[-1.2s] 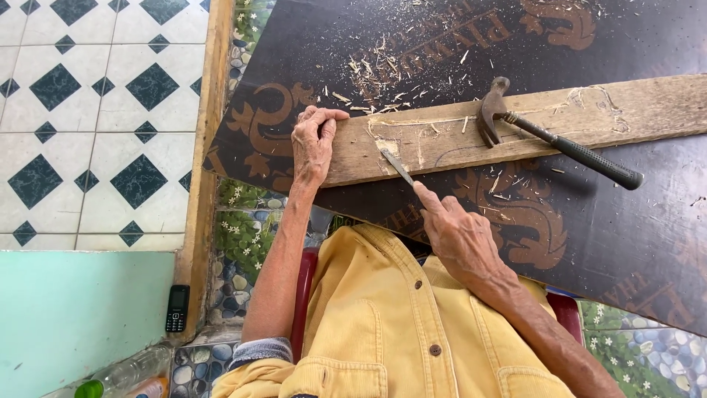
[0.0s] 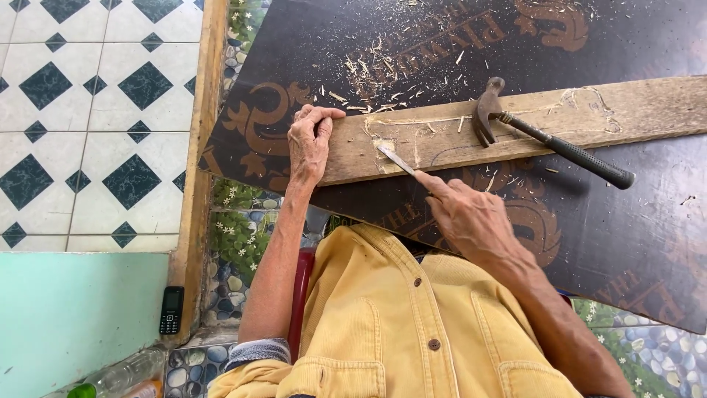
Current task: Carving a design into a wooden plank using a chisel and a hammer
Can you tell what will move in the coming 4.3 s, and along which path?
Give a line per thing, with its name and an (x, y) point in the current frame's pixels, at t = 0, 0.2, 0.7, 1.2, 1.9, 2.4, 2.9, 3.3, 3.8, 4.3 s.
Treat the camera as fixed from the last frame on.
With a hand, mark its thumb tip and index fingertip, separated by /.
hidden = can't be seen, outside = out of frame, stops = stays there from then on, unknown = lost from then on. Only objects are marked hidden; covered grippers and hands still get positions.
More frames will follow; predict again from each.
chisel with orange wooden handle: (428, 186) (436, 159) (430, 148) stops
right hand: (434, 198)/(420, 173) (435, 173)/(431, 152) (379, 144)/(381, 137) (383, 142)/(387, 140) (376, 138)/(382, 139) (400, 141)/(396, 138) (406, 141)/(396, 148) (383, 158)/(374, 146) (385, 201)/(380, 171) (445, 180)/(449, 148)

